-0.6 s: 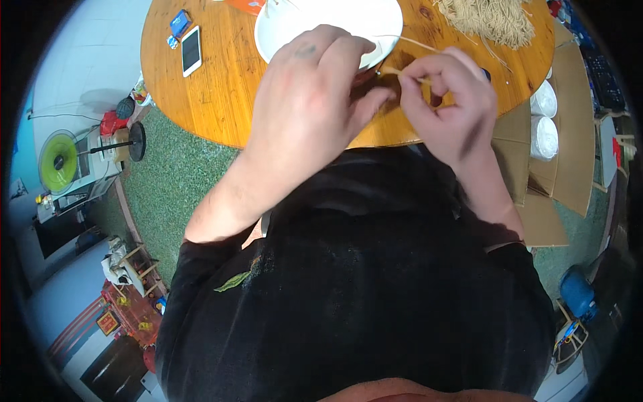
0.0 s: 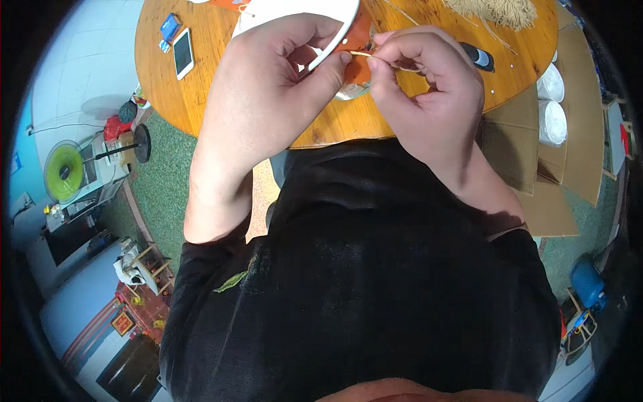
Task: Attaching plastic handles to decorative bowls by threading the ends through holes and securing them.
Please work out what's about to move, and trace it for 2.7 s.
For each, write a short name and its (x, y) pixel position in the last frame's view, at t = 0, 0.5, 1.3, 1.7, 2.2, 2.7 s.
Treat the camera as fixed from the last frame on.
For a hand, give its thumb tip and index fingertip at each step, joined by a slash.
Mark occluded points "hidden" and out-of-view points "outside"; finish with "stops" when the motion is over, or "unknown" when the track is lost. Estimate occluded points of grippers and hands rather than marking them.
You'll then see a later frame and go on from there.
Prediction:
white and orange bowl: (306, 35) (308, 34) (308, 36) (308, 43) (307, 52) (310, 56)
thin beige plastic handle strand: (392, 63) (391, 61) (389, 64) (388, 65) (389, 49) (381, 65)
left hand: (339, 62)/(336, 37) (338, 63)/(338, 34) (346, 65)/(347, 34) (343, 67)/(352, 49) (357, 47)/(363, 42) (351, 69)/(357, 65)
right hand: (379, 63)/(384, 58) (370, 58)/(377, 53) (368, 60)/(375, 53) (372, 63)/(375, 56) (390, 69)/(396, 55) (393, 80)/(407, 57)

